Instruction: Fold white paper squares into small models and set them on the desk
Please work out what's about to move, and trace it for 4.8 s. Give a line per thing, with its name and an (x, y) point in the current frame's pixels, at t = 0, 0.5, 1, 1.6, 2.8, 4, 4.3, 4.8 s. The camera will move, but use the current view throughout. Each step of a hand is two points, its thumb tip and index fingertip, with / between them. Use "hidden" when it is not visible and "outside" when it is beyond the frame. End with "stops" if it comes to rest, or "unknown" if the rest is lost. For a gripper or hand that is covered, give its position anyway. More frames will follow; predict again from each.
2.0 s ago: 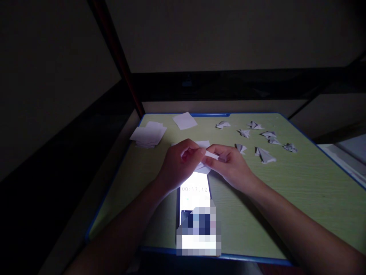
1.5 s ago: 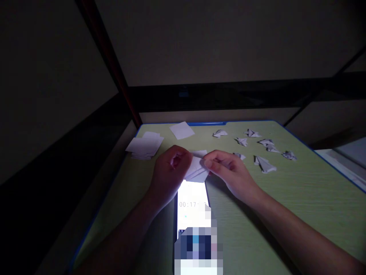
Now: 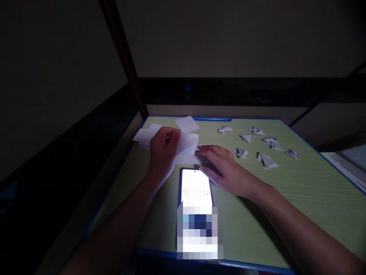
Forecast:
right hand: (204, 169)/(196, 154) (203, 177)/(196, 155) (196, 177)/(192, 159) (198, 172)/(194, 157) (204, 180)/(199, 156) (204, 238)/(206, 187) (204, 239)/(206, 188) (209, 201)/(205, 171)

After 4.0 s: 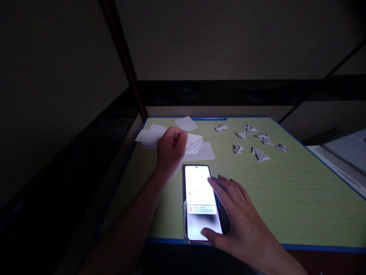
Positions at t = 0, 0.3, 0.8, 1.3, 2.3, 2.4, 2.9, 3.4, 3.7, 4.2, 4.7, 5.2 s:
right hand: (208, 227)/(208, 181) (209, 228)/(208, 181) (211, 193)/(206, 166) (213, 185)/(206, 174) (210, 173)/(198, 176) (215, 167)/(205, 170) (223, 162)/(208, 163) (200, 181)/(194, 157) (200, 175)/(196, 155) (204, 161)/(200, 149) (204, 169)/(198, 153) (201, 169)/(196, 153)

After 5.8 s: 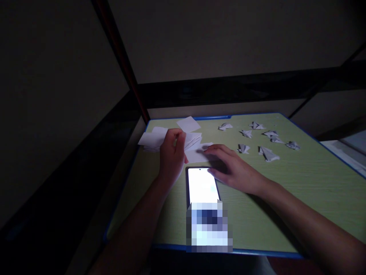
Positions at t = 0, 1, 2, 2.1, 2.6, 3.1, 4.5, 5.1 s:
partly folded white paper: (192, 141) (192, 147) (196, 148) (198, 150) (211, 158) (220, 157) (213, 148) (211, 155)
left hand: (184, 135)/(185, 139) (183, 137)/(184, 141) (190, 138)/(190, 143) (193, 140)/(194, 144) (208, 150)/(207, 156) (211, 154)/(210, 160) (207, 148)/(203, 153) (212, 151)/(209, 155)
right hand: (211, 171)/(204, 154) (208, 210)/(193, 168) (214, 174)/(211, 166) (218, 162)/(219, 159) (211, 164)/(211, 164) (217, 159)/(217, 159) (220, 154)/(222, 158) (223, 155)/(217, 147)

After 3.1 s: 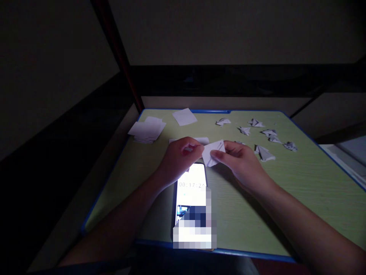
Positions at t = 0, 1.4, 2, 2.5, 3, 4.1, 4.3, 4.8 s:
partly folded white paper: (212, 153) (205, 142) (202, 149) (203, 151) (204, 152) (205, 155) stops
left hand: (202, 149)/(201, 155) (199, 142)/(194, 147) (204, 146)/(201, 150) (205, 148)/(203, 151) (206, 150)/(203, 153) (208, 154)/(205, 155) stops
right hand: (209, 154)/(208, 155) (211, 149)/(214, 154) (214, 151)/(209, 141) (215, 154)/(209, 141) (214, 156)/(210, 142) (214, 160)/(208, 142) (214, 161)/(208, 141) (211, 159)/(209, 144)

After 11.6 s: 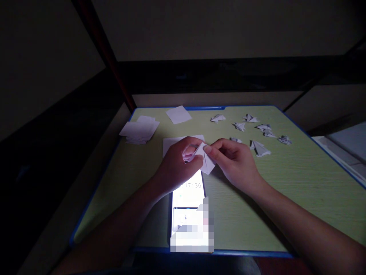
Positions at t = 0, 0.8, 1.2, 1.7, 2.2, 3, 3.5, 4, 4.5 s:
partly folded white paper: (205, 157) (205, 159) (202, 156) (202, 161) (205, 160) (203, 163) (203, 165) (203, 165) (204, 169)
left hand: (204, 159)/(205, 150) (202, 161)/(206, 148) (200, 158)/(204, 144) (202, 151)/(199, 156) (200, 149)/(199, 157) (202, 149)/(199, 157) (203, 151)/(201, 158) (204, 150)/(202, 157) (206, 151)/(200, 159)
right hand: (204, 149)/(209, 158) (204, 152)/(207, 154) (203, 152)/(205, 155) (201, 155)/(205, 159) (202, 158)/(204, 162) (202, 157)/(206, 167) (203, 157)/(210, 169) (204, 155)/(208, 166) (205, 159)/(211, 168)

